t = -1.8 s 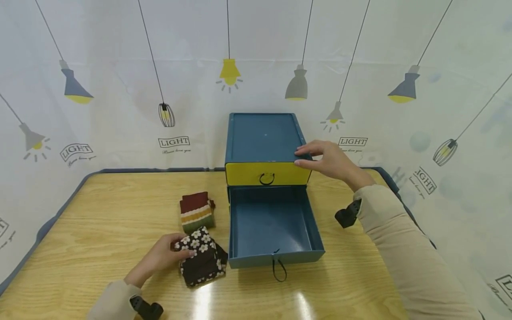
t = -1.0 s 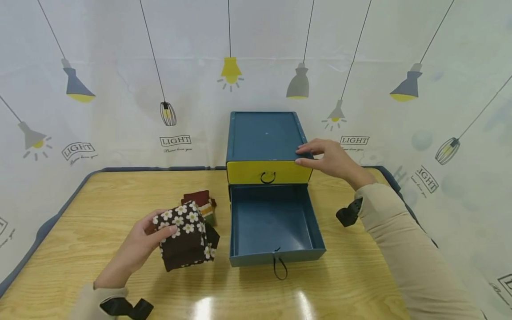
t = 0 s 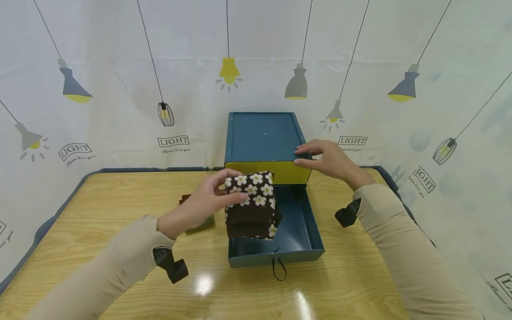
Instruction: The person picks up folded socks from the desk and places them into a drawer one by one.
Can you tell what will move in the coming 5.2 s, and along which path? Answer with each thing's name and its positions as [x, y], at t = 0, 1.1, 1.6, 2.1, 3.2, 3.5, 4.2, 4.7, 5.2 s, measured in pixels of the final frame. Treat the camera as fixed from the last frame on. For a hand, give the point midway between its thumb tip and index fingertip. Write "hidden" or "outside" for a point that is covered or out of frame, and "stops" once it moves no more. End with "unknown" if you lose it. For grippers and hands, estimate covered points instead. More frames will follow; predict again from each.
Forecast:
dark brown floral socks: [251, 205] [278, 222] [277, 225] stops
blue drawer: [276, 228] [276, 228] [276, 228] [276, 228] [276, 228] [276, 228] [273, 227] [273, 224] [272, 218]
left hand: [247, 185] [274, 202] [271, 202] [267, 191] [281, 276] [282, 276] [283, 274] [283, 269] [283, 256]

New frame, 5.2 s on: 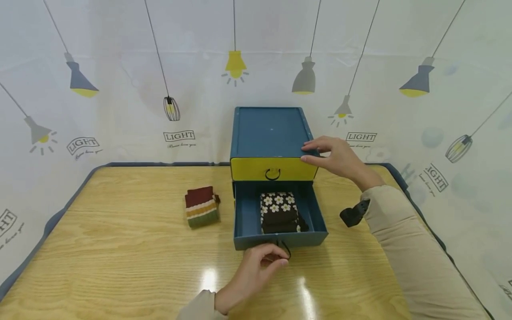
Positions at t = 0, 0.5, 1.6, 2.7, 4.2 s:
blue drawer: [278, 215] [276, 207] [273, 190] stops
yellow drawer: hidden hidden [271, 208] [271, 207] [278, 241]
left hand: [289, 254] [285, 238] [277, 199] [273, 217] [254, 257]

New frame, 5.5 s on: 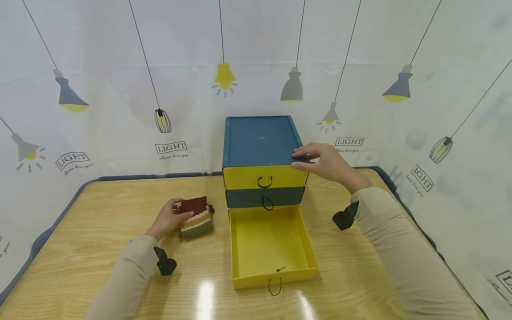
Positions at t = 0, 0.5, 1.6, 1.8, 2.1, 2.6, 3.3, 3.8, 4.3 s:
maroon striped socks: [196, 218] [195, 219] [251, 238] [260, 239] [273, 240] [274, 236] [271, 247] [270, 242] [270, 242]
left hand: [193, 203] [194, 204] [250, 218] [259, 218] [269, 218] [269, 218] [268, 222] [272, 243] [274, 288]

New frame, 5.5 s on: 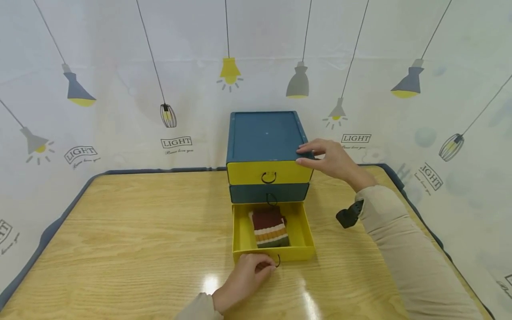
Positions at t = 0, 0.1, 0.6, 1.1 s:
yellow drawer: [272, 233] [272, 229] [269, 216] [268, 212]
left hand: [277, 263] [278, 256] [274, 226] [272, 216]

